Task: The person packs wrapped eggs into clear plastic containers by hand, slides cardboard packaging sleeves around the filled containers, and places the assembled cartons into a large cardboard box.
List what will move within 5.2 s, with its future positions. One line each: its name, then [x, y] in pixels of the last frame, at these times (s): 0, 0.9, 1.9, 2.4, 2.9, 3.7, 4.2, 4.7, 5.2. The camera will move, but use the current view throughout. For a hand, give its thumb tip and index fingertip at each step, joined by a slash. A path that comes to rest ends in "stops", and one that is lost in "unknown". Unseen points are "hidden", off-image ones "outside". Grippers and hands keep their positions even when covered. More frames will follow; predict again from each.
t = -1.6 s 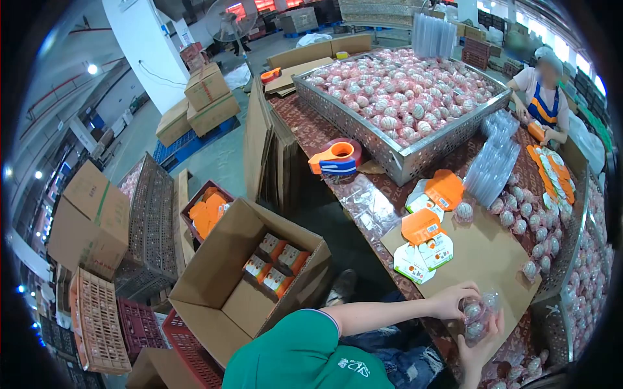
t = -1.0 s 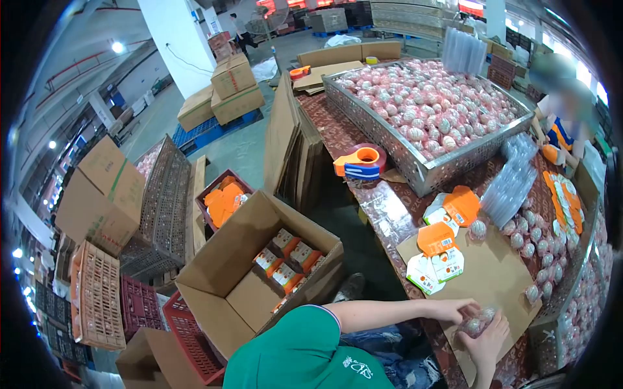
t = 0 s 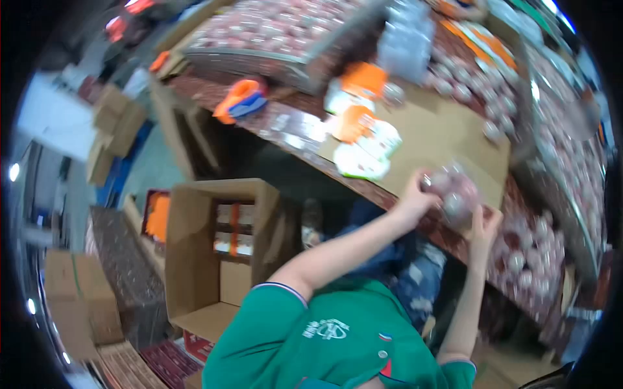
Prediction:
clear plastic egg container: [451, 193] [484, 209] [484, 208] [484, 208] [484, 208] [480, 202] [466, 218] [459, 211] [461, 202]
orange and white cardboard sleeve: [368, 131] [364, 156] [425, 209] [429, 217] [403, 187] [430, 186] [417, 186] [414, 191] [435, 172]
left hand: [438, 200]/[431, 171] [365, 188]/[372, 168] [419, 206]/[427, 180] [423, 200]/[430, 185] [410, 175]/[413, 177] [448, 165]/[445, 168] [450, 166]/[447, 177] [449, 172]/[443, 177] [447, 185]/[434, 152]
right hand: [478, 208]/[482, 203] [506, 229]/[506, 227] [448, 209]/[446, 200] [439, 219]/[442, 205] [424, 203]/[459, 182] [481, 222]/[499, 192] [459, 227]/[473, 193] [459, 204]/[472, 200] [472, 203]/[478, 200]

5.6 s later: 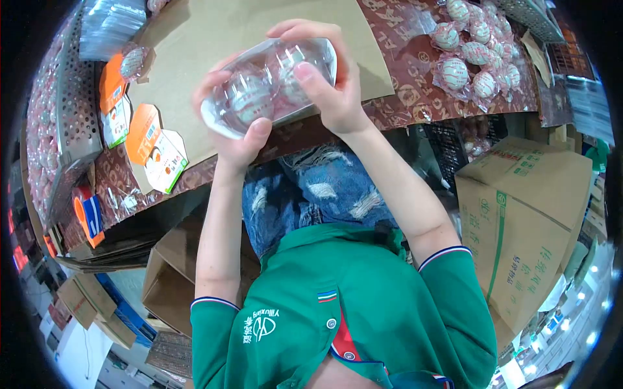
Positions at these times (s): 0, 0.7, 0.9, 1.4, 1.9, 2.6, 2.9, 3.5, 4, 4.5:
clear plastic egg container: [270, 86] [267, 78] [247, 100] [165, 317] [238, 279] [210, 279] hidden hidden hidden hidden
orange and white cardboard sleeve: [270, 102] [274, 102] [257, 130] [173, 319] [236, 280] [208, 278] hidden hidden hidden hidden
left hand: [272, 121]/[212, 67] [284, 119]/[240, 85] [261, 147]/[219, 120] [173, 327]/[174, 332] [232, 283]/[234, 283] [227, 282]/[224, 282] [131, 281]/[124, 277] [114, 26]/[109, 20] unknown
right hand: [295, 65]/[286, 34] [298, 55]/[280, 34] [286, 64]/[262, 43] outside [166, 377]/outside [221, 267]/[221, 270] [311, 87]/[305, 78] [313, 117]/[311, 87] [312, 117]/[311, 87] [287, 53]/[292, 11]

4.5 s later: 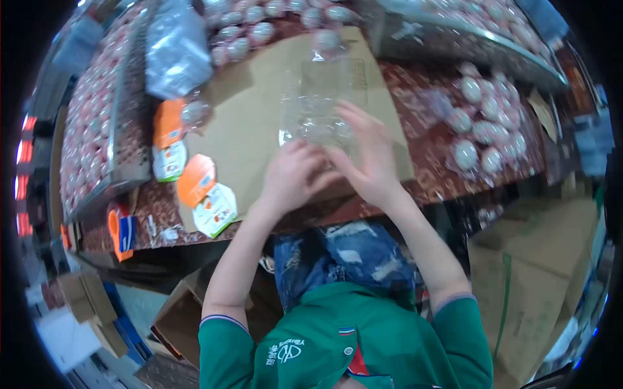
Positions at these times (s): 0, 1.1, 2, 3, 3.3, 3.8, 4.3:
clear plastic egg container: [316, 112] [277, 108] [278, 109] [282, 131] [291, 129] [292, 124] [291, 130]
egg in red-printed wrapper: [327, 41] [339, 41] [298, 126] [307, 129] [311, 134] [339, 131] [316, 140]
egg in red-printed wrapper: [340, 15] [325, 13] [292, 97] [298, 97] [306, 97] [304, 108] [302, 108]
left hand: [331, 173]/[324, 163] [275, 136]/[269, 118] [280, 131]/[277, 113] [299, 103]/[294, 84] [309, 105]/[303, 89] [311, 114]/[309, 97] [310, 117]/[307, 99]
right hand: [336, 149]/[342, 113] [319, 45]/[323, 30] [281, 135]/[280, 123] [301, 146]/[304, 98] [314, 147]/[318, 118] [329, 155]/[336, 125] [312, 153]/[316, 137]

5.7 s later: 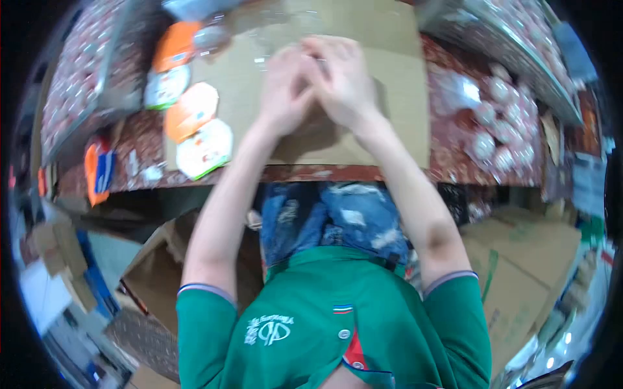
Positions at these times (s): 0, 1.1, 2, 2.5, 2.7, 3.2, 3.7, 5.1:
clear plastic egg container: [297, 58] [346, 66] [336, 57] [337, 57] [339, 58] [383, 70] [368, 69] [364, 79]
egg in red-printed wrapper: [209, 39] [337, 82] [320, 78] [318, 86] [317, 79] [358, 77] [345, 72] [337, 72]
egg in red-printed wrapper: outside outside outside outside outside outside [347, 109] [331, 100]
left hand: [323, 86]/[316, 58] [332, 97]/[348, 80] [315, 90]/[321, 67] [315, 96]/[325, 68] [323, 95]/[320, 50] outside [348, 125]/[346, 99] [342, 99]/[345, 69]
right hand: [302, 64]/[309, 47] [366, 71]/[369, 63] [338, 76]/[346, 66] [315, 96]/[330, 65] [318, 92]/[322, 68] [356, 91]/[363, 67] [353, 72]/[351, 69] [363, 88]/[359, 75]

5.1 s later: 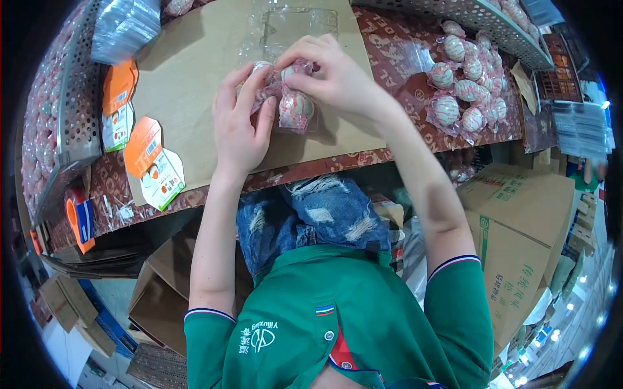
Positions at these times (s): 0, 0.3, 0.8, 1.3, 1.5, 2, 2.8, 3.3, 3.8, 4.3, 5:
orange and white cardboard sleeve: [153, 163] [153, 163] [153, 163] [153, 163] [153, 163] [153, 163] [153, 163] [153, 163] [195, 170] [272, 155] [249, 136]
clear plastic egg container: [289, 73] [290, 76] [284, 75] [268, 92] [268, 96] [258, 92] [270, 77] [292, 109] [345, 77] [330, 79] [330, 79]
egg in red-printed wrapper: [296, 110] [296, 110] [296, 110] [297, 108] [301, 106] hidden hidden [310, 132] [359, 89] [353, 95] [353, 95]
egg in red-printed wrapper: [296, 74] [294, 71] [295, 75] hidden hidden hidden hidden [321, 90] [353, 58] [347, 65] [347, 65]
egg in red-printed wrapper: [260, 74] [262, 71] [261, 74] [257, 72] [256, 72] hidden hidden [275, 86] [311, 61] stops
egg in red-printed wrapper: [258, 105] [261, 104] [256, 107] [256, 103] [255, 105] hidden hidden [271, 115] [327, 82] [313, 91] [313, 91]
left hand: [272, 99]/[266, 68] [277, 104]/[266, 69] [289, 115]/[271, 69] [281, 111]/[257, 60] [259, 128]/[210, 91] [260, 122]/[240, 89] [231, 126]/[216, 95] [282, 150]/[243, 122] [197, 222]/[176, 194] [233, 213]/[199, 174] [237, 181]/[208, 147]
right hand: [289, 83]/[283, 69] [284, 85]/[282, 68] [318, 56]/[342, 33] [290, 124]/[286, 63] [289, 129]/[287, 69] [270, 127]/[276, 65] [219, 112]/[231, 60] [330, 114]/[324, 113] [389, 81]/[384, 77] [259, 187]/[249, 175] [268, 197]/[268, 176]

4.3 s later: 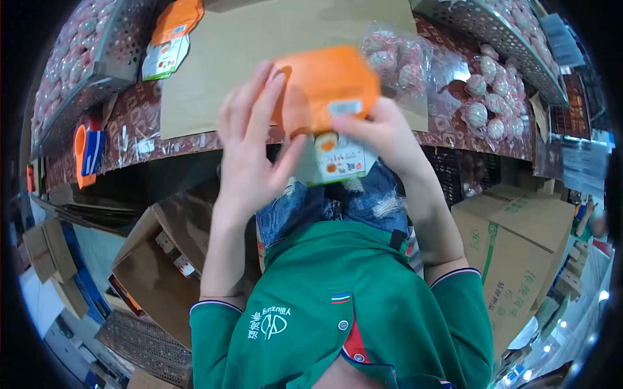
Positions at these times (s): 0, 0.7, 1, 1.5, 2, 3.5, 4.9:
orange and white cardboard sleeve: [326, 115] [317, 95] [296, 106] [279, 132] [295, 95] [296, 97] [183, 167]
clear plastic egg container: [394, 60] [394, 60] [394, 60] [394, 60] [392, 61] [347, 100] [151, 146]
left hand: [301, 141]/[291, 84] [308, 115]/[288, 76] [238, 111]/[290, 88] [213, 124]/[263, 97] [287, 56]/[289, 65] [309, 90]/[283, 64] [171, 204]/[128, 186]
right hand: [335, 121]/[321, 113] [345, 129]/[342, 117] [352, 140]/[349, 129] [336, 164]/[343, 98] [391, 71]/[426, 38] [358, 83]/[365, 67] [321, 77]/[294, 76]

